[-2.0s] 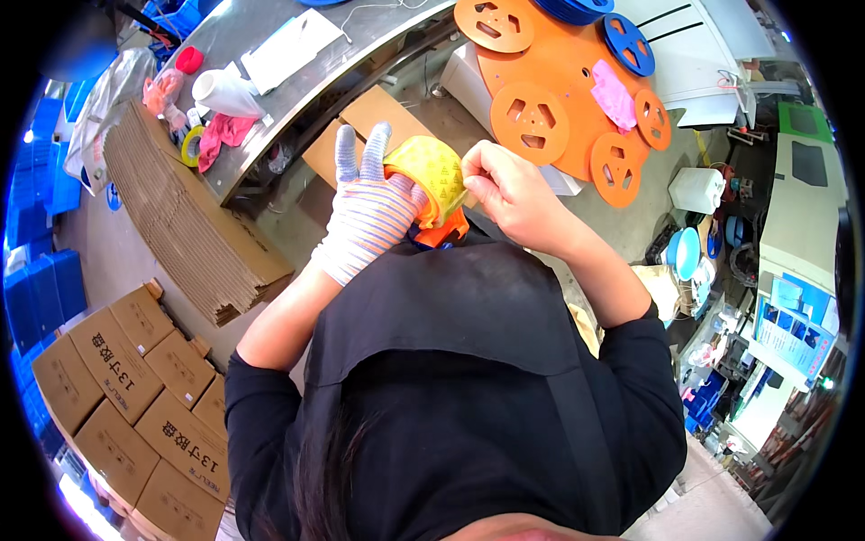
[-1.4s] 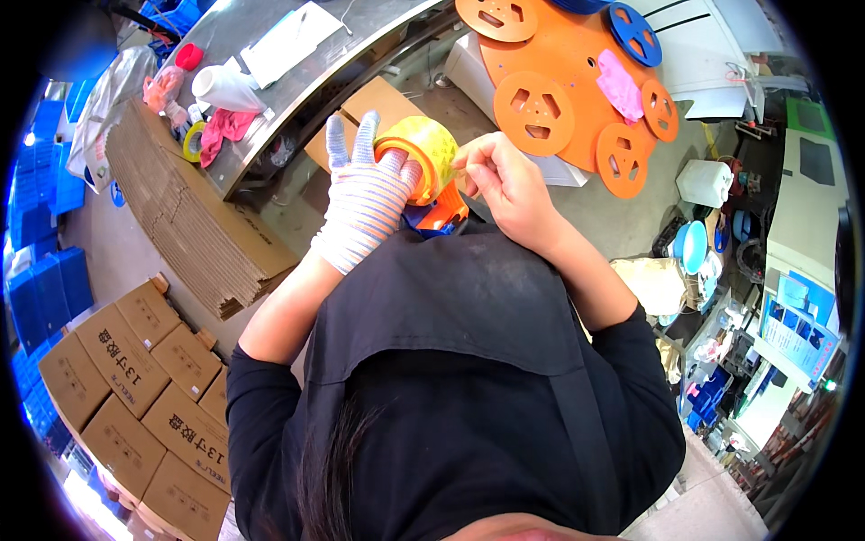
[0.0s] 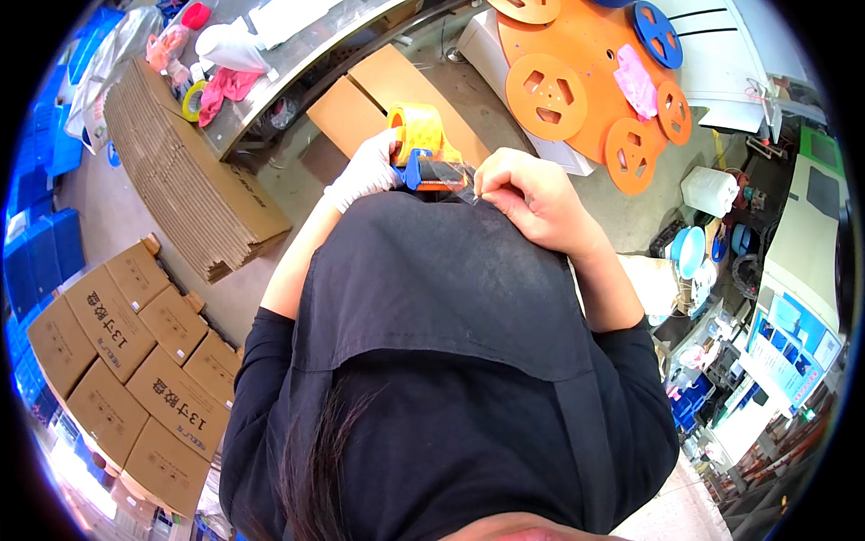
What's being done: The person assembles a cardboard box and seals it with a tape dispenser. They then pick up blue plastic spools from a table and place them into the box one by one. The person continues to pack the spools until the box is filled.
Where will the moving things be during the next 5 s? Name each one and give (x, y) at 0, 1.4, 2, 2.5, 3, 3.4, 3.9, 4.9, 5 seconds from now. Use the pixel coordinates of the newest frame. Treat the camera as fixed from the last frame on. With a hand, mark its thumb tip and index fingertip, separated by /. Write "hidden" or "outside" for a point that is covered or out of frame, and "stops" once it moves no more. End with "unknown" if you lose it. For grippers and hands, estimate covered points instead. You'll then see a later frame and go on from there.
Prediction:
blue and orange tape dispenser: (424, 153) (461, 154) (450, 141) (427, 153) (410, 143) (419, 137) (413, 141) (404, 146) (405, 146)
filled brown cardboard box: (385, 119) (385, 119) (385, 119) (385, 119) (385, 119) (369, 88) (370, 100) (387, 124) (387, 124)
left hand: (427, 167)/(425, 145) (389, 70)/(415, 94) (311, 36)/(325, 41) (315, 57)/(316, 56) (317, 65)/(321, 64) (322, 55)/(327, 56) (335, 58)/(335, 57) (333, 71)/(335, 70) (335, 72)/(336, 72)
right hand: (488, 193)/(494, 191) (479, 176)/(485, 142) (450, 162)/(461, 143) (421, 152)/(431, 156) (413, 140)/(412, 145) (433, 122)/(416, 137) (412, 140)/(418, 142) (400, 146)/(413, 151) (400, 146)/(413, 152)

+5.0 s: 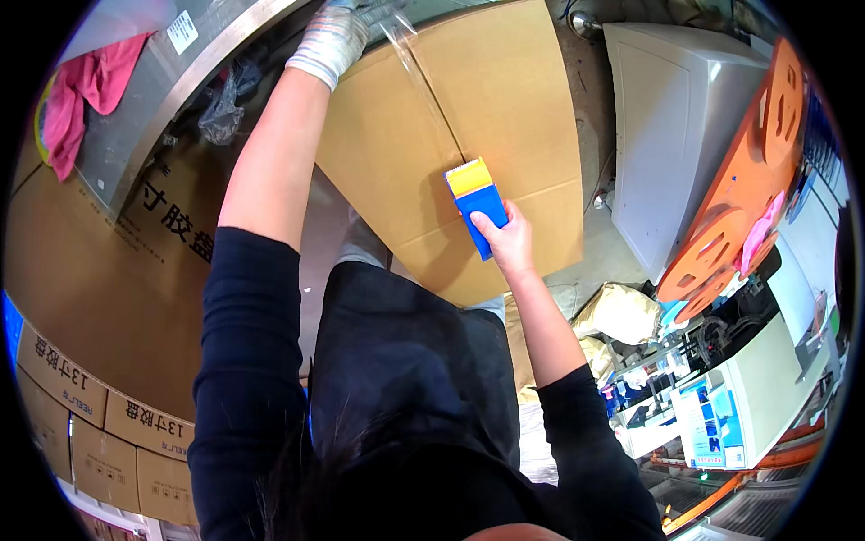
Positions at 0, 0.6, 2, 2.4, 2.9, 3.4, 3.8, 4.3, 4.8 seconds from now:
blue and orange tape dispenser: (476, 204) (469, 201) (510, 300) (505, 289) (487, 261) (492, 320) (542, 222) hidden hidden
filled brown cardboard box: (457, 149) (457, 149) (462, 199) (457, 190) (471, 206) (435, 171) (460, 165) (456, 158) (464, 204)
left hand: outside (372, 16)/(354, 12) (456, 149)/(480, 111) (500, 261)/(523, 249) (487, 272)/(509, 269) (494, 276)/(507, 272) (447, 100)/(464, 62) (413, 8)/(388, 23) (419, 68)/(418, 105)
right hand: (471, 213)/(485, 213) (465, 213)/(482, 212) (511, 309)/(521, 308) (503, 299)/(514, 295) (482, 269)/(490, 268) (490, 320)/(487, 321) (528, 257)/(548, 244) (536, 197)/(574, 196) (531, 278)/(521, 266)

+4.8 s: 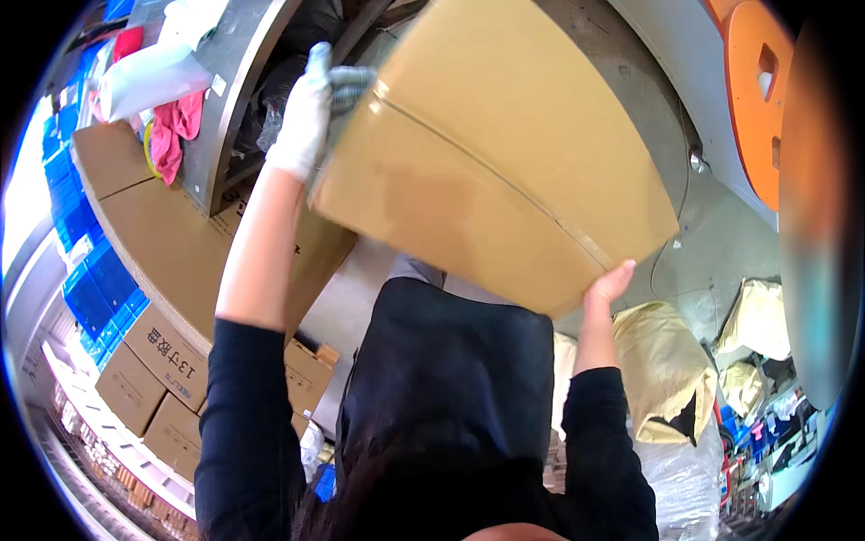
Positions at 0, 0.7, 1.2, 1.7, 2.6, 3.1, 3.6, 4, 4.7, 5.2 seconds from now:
filled brown cardboard box: (493, 165) (535, 216) (562, 193) (398, 410) (365, 470) (386, 483) (390, 483) (376, 477) (346, 474) (333, 466)
left hand: (321, 49)/(366, 76) (374, 192)/(384, 201) (388, 361)/(424, 327) (408, 453)/(423, 436) (462, 488)/(455, 476) (471, 497)/(462, 487) (445, 501)/(438, 491) (421, 495)/(418, 483) (393, 492)/(388, 483) (373, 490)/(370, 481)
right hand: (634, 260)/(623, 251) (679, 281)/(661, 272) (805, 110)/(776, 96) unknown

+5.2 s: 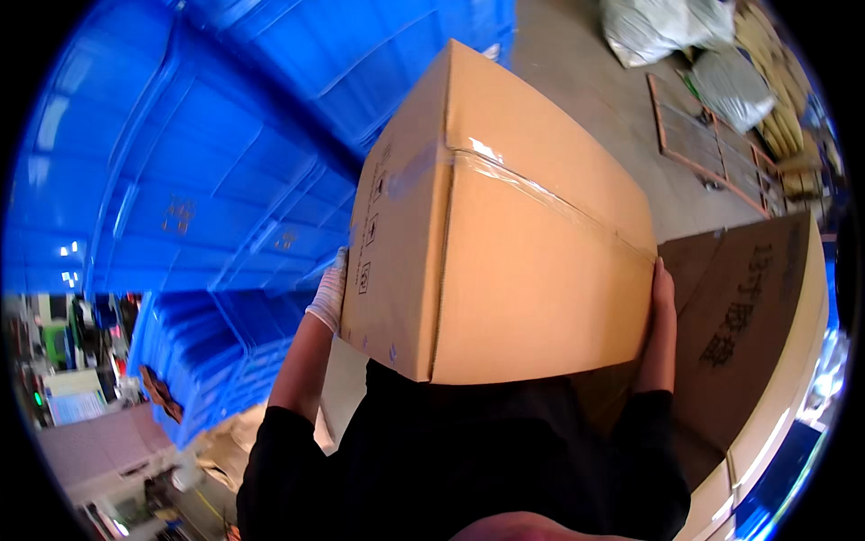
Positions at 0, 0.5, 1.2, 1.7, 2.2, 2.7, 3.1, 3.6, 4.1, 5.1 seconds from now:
filled brown cardboard box: (500, 223) (619, 152) (702, 71) (767, 97) (804, 198) (836, 250) (831, 300) (812, 332) (819, 338) (803, 357)
left hand: (344, 253)/(370, 253) (423, 135)/(445, 149) unknown
right hand: (656, 255)/(646, 264) (692, 235)/(682, 249) (742, 166)/(733, 183) (779, 204)/(770, 218) (788, 293)/(775, 300) (808, 325)/(796, 328) (819, 255)/(811, 257) (811, 207)/(802, 206) (812, 222)/(802, 216) (830, 296)/(821, 293)

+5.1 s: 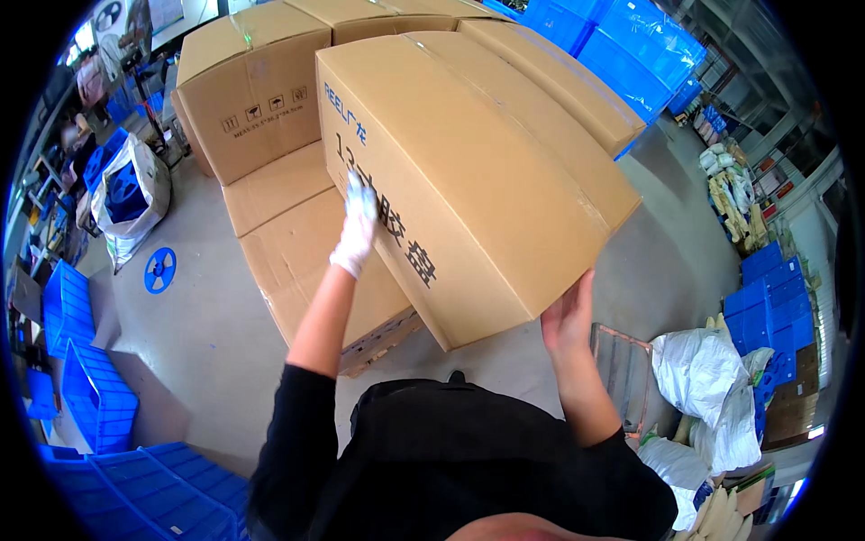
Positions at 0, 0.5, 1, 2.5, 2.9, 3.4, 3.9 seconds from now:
filled brown cardboard box: (466, 183) (437, 141) (448, 118) (547, 50) stops
left hand: (367, 190)/(352, 174) (368, 200)/(346, 183) (370, 160)/(354, 150) (474, 296)/(473, 301) (531, 228)/(526, 232) (538, 211)/(533, 218) (481, 100)/(475, 104)
right hand: (594, 272)/(578, 248) (528, 223)/(564, 216) (544, 187)/(554, 177) (754, 210)/(761, 201) (729, 152)/(734, 148) (598, 50)/(594, 44) (566, 145)/(567, 149)

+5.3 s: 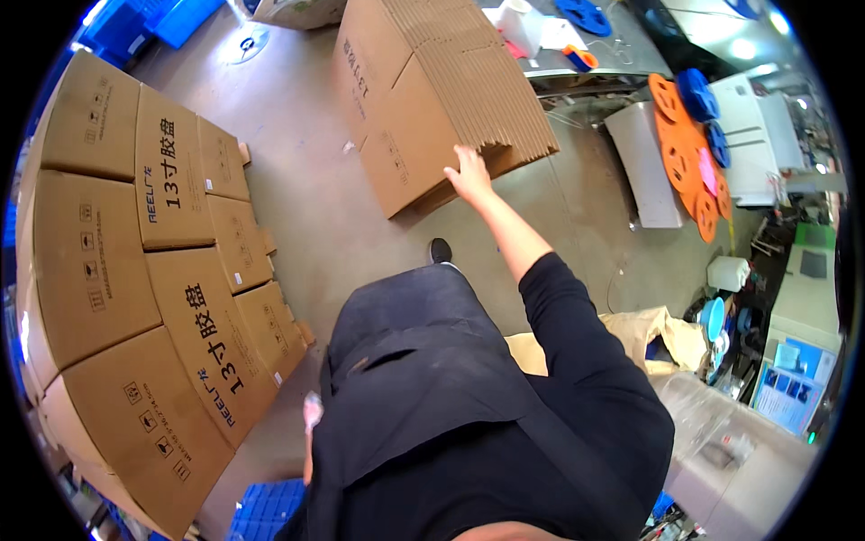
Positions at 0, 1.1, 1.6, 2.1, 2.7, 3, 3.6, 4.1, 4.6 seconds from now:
empty foldable cardboard box: (385, 115) (401, 214) (487, 340) (506, 326) (614, 348) (661, 295) (635, 172) (599, 178) (601, 188)
left hand: (322, 386)/(322, 383) (364, 318)/(360, 308) (441, 258)/(413, 249) (448, 280)/(418, 265) (602, 353)/(581, 322) (645, 296)/(642, 258) (597, 214)/(593, 183) (608, 154)/(597, 120) (573, 157)/(565, 148)
right hand: (444, 173)/(457, 149) (485, 270)/(462, 239) (568, 420)/(561, 402) (578, 379)/(570, 371) (634, 434)/(637, 430) (640, 410)/(640, 410) (661, 239)/(681, 245) (587, 219)/(600, 218) (594, 243)/(602, 226)

